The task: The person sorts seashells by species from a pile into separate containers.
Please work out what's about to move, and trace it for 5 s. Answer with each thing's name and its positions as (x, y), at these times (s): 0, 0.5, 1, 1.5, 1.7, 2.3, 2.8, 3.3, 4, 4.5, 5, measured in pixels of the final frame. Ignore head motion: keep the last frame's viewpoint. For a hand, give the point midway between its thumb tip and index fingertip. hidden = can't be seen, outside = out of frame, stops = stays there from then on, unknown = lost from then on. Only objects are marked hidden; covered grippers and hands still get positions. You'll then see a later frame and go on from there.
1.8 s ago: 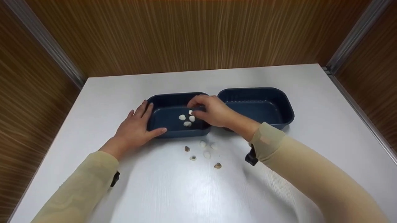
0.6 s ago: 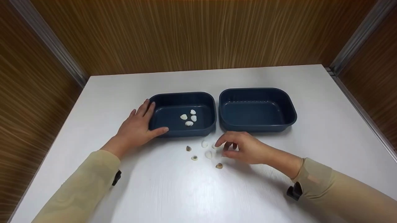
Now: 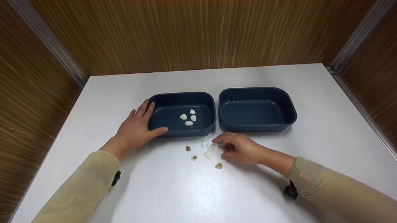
white ribbed seashell: (215, 146) (215, 146) (214, 147) (215, 148) (216, 148) (217, 150) (217, 150) (218, 151) (220, 150) (222, 151) (224, 151)

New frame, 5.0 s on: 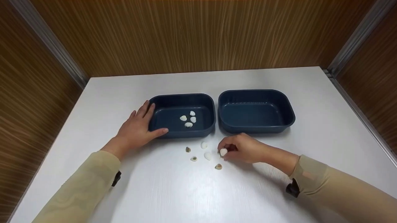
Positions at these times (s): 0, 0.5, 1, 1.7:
white ribbed seashell: (223, 152) (212, 129) (202, 112) (204, 111)
right hand: (225, 152) (213, 129) (204, 111) (206, 109)

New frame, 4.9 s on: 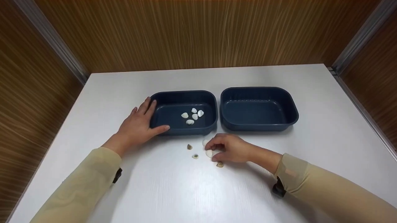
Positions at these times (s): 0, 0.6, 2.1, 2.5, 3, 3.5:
white ribbed seashell: (210, 154) (210, 153) (212, 151) (216, 149) (214, 136) (204, 118)
right hand: (212, 153) (213, 154) (216, 151) (219, 149) (217, 135) (208, 118)

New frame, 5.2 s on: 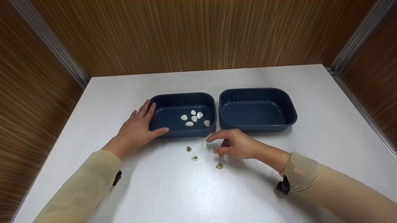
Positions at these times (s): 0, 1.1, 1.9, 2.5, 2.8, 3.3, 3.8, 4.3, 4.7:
white ribbed seashell: (205, 144) (205, 145) (208, 150) (209, 152) (210, 152) (210, 151) (211, 150) (211, 145) (206, 130)
right hand: (215, 145) (211, 148) (212, 149) (213, 151) (214, 151) (215, 151) (216, 150) (214, 144) (211, 130)

